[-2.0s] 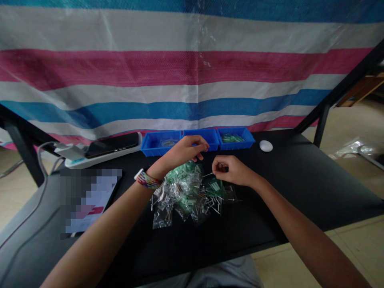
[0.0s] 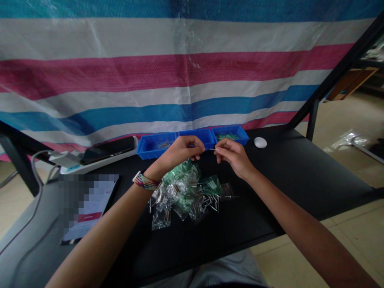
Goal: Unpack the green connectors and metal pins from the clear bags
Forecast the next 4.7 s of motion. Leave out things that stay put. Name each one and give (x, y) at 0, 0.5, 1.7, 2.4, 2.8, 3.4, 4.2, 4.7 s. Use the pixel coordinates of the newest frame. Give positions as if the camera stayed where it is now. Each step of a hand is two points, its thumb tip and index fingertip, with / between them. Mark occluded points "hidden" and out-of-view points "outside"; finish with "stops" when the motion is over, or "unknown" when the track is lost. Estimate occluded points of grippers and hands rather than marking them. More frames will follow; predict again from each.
thin metal pin: (210, 150) hidden (201, 152) (202, 148) (204, 147) (205, 147) (208, 151) (209, 149)
left hand: (207, 150)/(203, 151) (207, 173)/(203, 174) (200, 148)/(197, 149) (200, 147)/(198, 154) (200, 146)/(200, 151) (202, 148)/(199, 151) (206, 149)/(203, 157) (205, 147)/(201, 154)
right hand: (215, 149)/(217, 149) (220, 144)/(223, 145) (205, 149)/(204, 157) (205, 151)/(208, 154) (208, 146)/(209, 153) (210, 147)/(210, 155) (211, 153)/(210, 155) (213, 147)/(211, 158)

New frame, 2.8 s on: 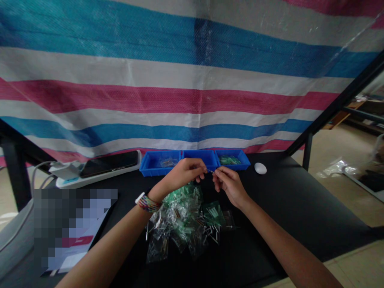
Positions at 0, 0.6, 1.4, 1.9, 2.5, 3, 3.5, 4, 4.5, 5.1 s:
thin metal pin: (211, 171) (211, 172) (214, 176) (214, 174) (213, 176) (215, 177) (215, 176) (215, 176) (208, 163) hidden
left hand: (207, 170)/(206, 175) (208, 173)/(205, 175) (213, 175)/(208, 181) (211, 172)/(207, 178) (214, 173)/(209, 180) (214, 179)/(210, 180) (213, 178)/(208, 180) (214, 179)/(208, 178) (205, 165)/(201, 168) (192, 161)/(194, 164)
right hand: (214, 171)/(214, 177) (216, 173)/(215, 180) (217, 178)/(215, 179) (220, 173)/(216, 183) (218, 177)/(219, 182) (219, 174)/(218, 180) (218, 177)/(218, 175) (219, 176)/(220, 181) (220, 175)/(219, 173) (202, 212)/(207, 213)

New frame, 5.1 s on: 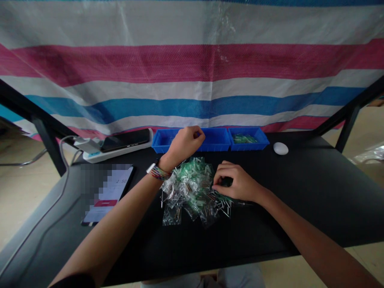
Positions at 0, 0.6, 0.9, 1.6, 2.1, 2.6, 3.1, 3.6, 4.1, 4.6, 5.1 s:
thin metal pin: hidden hidden hidden (218, 167) (223, 156) (224, 154) (225, 153) (224, 155) (222, 152) (224, 153) (226, 154)
left hand: (202, 137)/(204, 140) (202, 136)/(204, 140) (200, 135)/(203, 139) (213, 149)/(213, 155) (220, 160)/(218, 163) (216, 157)/(216, 159) (223, 153)/(218, 159) (222, 156)/(216, 157) (220, 152)/(215, 159) (221, 154)/(218, 156) (222, 155)/(220, 156)
right hand: (212, 187)/(218, 189) (219, 185)/(218, 186) (217, 186)/(218, 186) (221, 166)/(223, 164) (225, 157)/(228, 155) (232, 151)/(230, 160) (230, 154)/(231, 157) (230, 152)/(230, 159) (227, 155)/(230, 156) (229, 152)/(229, 158) (231, 151)/(229, 156)

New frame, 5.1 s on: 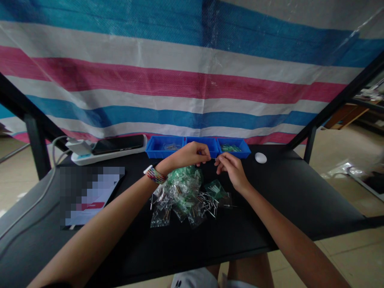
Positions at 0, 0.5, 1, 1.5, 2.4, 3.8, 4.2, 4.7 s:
thin metal pin: (214, 159) (214, 158) (216, 159) (216, 158) (215, 158) (213, 159) (204, 140) hidden
left hand: (210, 160)/(209, 161) (213, 159)/(210, 163) (213, 160)/(210, 161) (215, 158)/(209, 161) (214, 158)/(209, 164) (213, 160)/(208, 165) (201, 142)/(196, 144) (191, 141)/(191, 143)
right hand: (218, 156)/(217, 162) (217, 158)/(218, 158) (221, 154)/(221, 163) (219, 156)/(219, 162) (218, 158)/(218, 161) (217, 159)/(218, 159) (213, 167)/(214, 162) (212, 192)/(210, 195)

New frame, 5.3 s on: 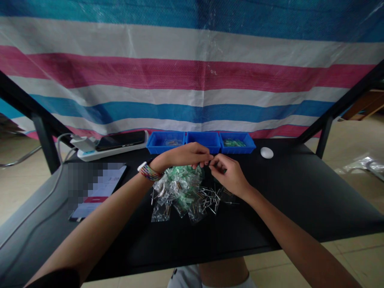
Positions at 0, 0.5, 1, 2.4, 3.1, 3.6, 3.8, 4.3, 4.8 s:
thin metal pin: (211, 164) (213, 156) (217, 153) (212, 146) hidden hidden hidden hidden hidden
clear bag of green connectors: (216, 185) (216, 185) (216, 185) (216, 185) (220, 179) (217, 172) (218, 171) (219, 159) (209, 158)
left hand: (214, 160)/(207, 167) (210, 159)/(205, 158) (214, 149)/(207, 151) (207, 145)/(204, 149) (201, 144)/(202, 147) (219, 180)/(214, 171) (217, 178)/(211, 168) (215, 165)/(216, 155) (211, 169)/(203, 168)
right hand: (211, 168)/(212, 168) (215, 158)/(216, 156) (218, 155)/(221, 157) (218, 158)/(221, 151) (221, 174)/(221, 174) (221, 169)/(219, 168) (220, 167)/(219, 161) (221, 157)/(220, 154) (213, 163)/(216, 164)

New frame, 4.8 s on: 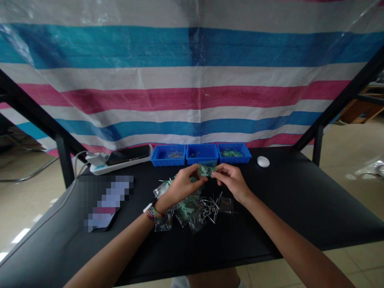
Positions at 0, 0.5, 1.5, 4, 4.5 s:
left hand: (209, 180)/(202, 179) (205, 183)/(201, 185) (203, 175)/(199, 182) (200, 186)/(204, 187) (197, 181)/(201, 181)
right hand: (211, 174)/(214, 175) (206, 181)/(208, 180) (216, 176)/(207, 172) unknown

